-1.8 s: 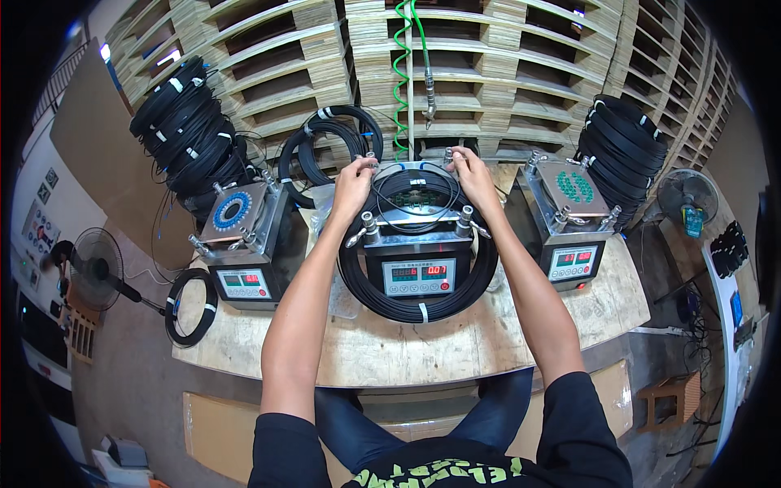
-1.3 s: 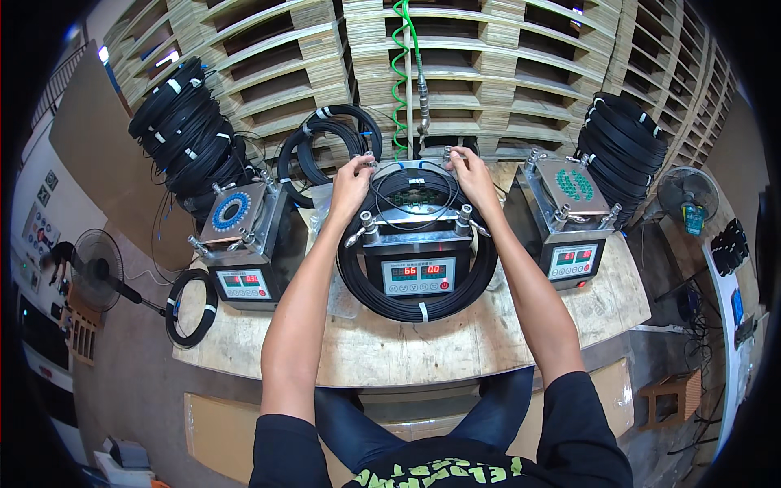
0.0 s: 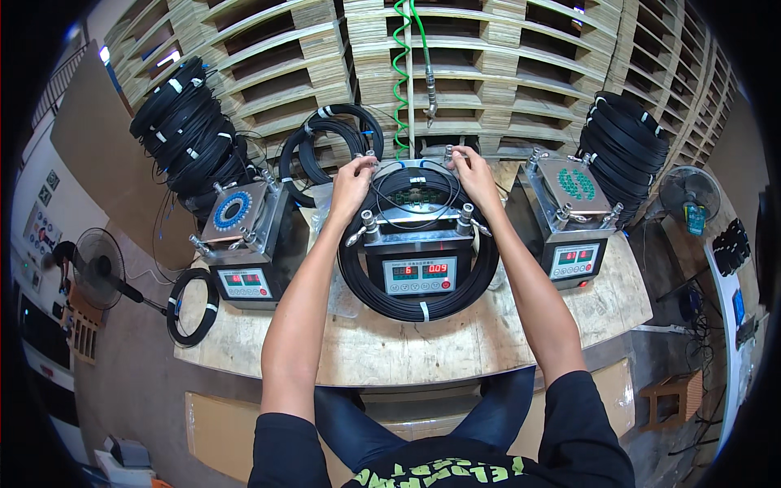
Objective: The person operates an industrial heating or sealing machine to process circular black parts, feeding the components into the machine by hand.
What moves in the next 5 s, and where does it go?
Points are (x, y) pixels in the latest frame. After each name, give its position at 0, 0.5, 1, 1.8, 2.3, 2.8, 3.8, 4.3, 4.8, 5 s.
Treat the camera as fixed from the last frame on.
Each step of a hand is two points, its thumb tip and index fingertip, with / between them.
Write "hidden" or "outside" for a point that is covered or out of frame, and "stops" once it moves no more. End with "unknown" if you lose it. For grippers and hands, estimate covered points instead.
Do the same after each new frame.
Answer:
left hand: (368, 168)/(373, 161) (366, 168)/(371, 162) (366, 169)/(372, 162) (364, 166)/(373, 162) (366, 160)/(375, 163) (367, 159)/(375, 165) (380, 153)/(383, 164) (369, 152)/(379, 161) (359, 148)/(375, 161) (356, 149)/(373, 160)
right hand: (453, 153)/(452, 152) (453, 152)/(451, 151) (454, 154)/(452, 152) (456, 149)/(452, 151) (459, 148)/(452, 151) (457, 149)/(452, 152) (449, 145)/(449, 154) (465, 141)/(451, 148) stops

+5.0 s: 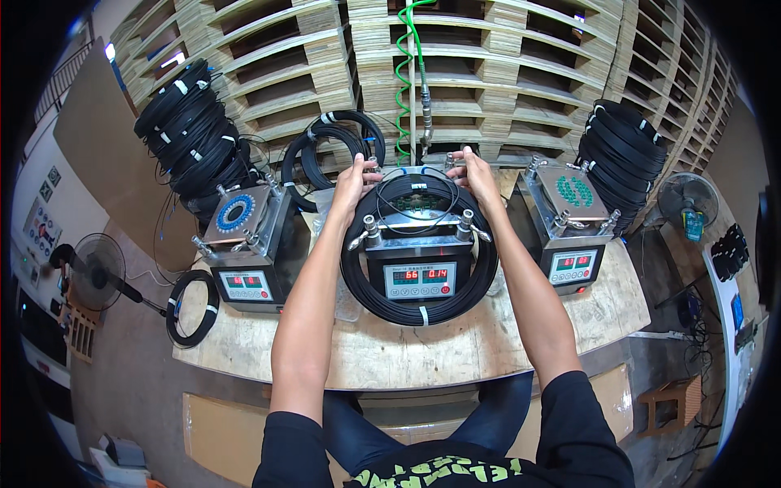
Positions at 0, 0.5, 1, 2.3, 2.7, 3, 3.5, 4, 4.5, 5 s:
left hand: (359, 154)/(376, 166) (360, 155)/(379, 169) (365, 155)/(381, 168) (370, 158)/(381, 170) (369, 158)/(381, 170) (370, 158)/(382, 170) stops
right hand: (467, 147)/(450, 157) (463, 149)/(449, 158) (463, 150)/(449, 157) (459, 152)/(449, 160) (458, 153)/(446, 163) stops

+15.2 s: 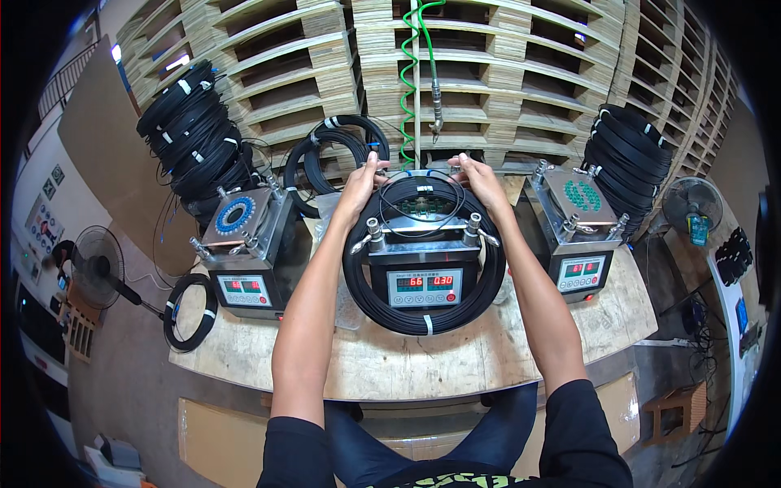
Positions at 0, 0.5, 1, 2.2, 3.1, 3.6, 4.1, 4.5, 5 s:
left hand: (373, 153)/(388, 165) (372, 154)/(387, 165) (374, 153)/(389, 166) (381, 174)/(387, 172) (377, 175)/(384, 174) (375, 176)/(381, 175) (376, 172)/(379, 170) (363, 159)/(369, 169) (372, 157)/(375, 165)
right hand: (461, 155)/(449, 164) (460, 159)/(448, 164) (460, 159)/(448, 167) (461, 152)/(465, 167) (444, 160)/(457, 149) (442, 158)/(440, 148) (464, 198)/(463, 183) stops

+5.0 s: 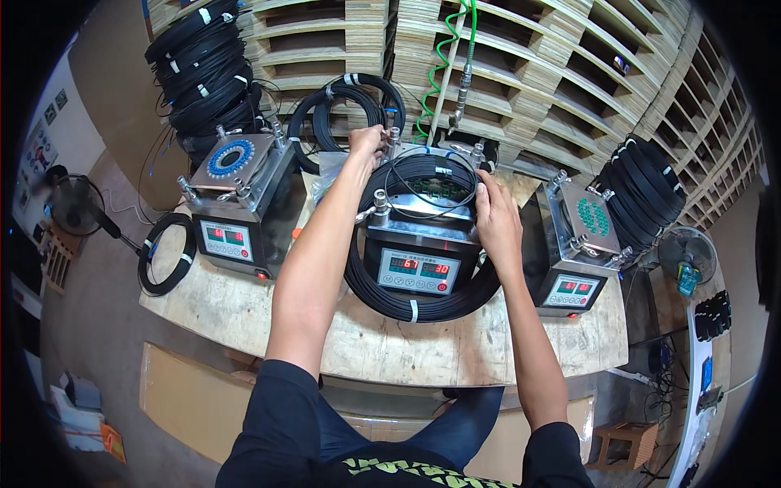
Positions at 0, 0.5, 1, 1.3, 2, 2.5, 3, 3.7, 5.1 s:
left hand: (385, 122)/(386, 132) (395, 111)/(419, 136) (399, 140)/(407, 137) (368, 215)/(361, 186) (354, 205)/(354, 222) (388, 228)/(365, 230) (397, 227)/(368, 229) (394, 226)/(368, 231) (393, 228)/(363, 235)
right hand: (482, 188)/(481, 175) (485, 190)/(484, 176) (479, 190)/(482, 175) (479, 191)/(484, 177) (473, 199)/(484, 183) (491, 223)/(493, 236) (488, 238)/(503, 236) (470, 244)/(478, 241) (443, 157)/(439, 151)

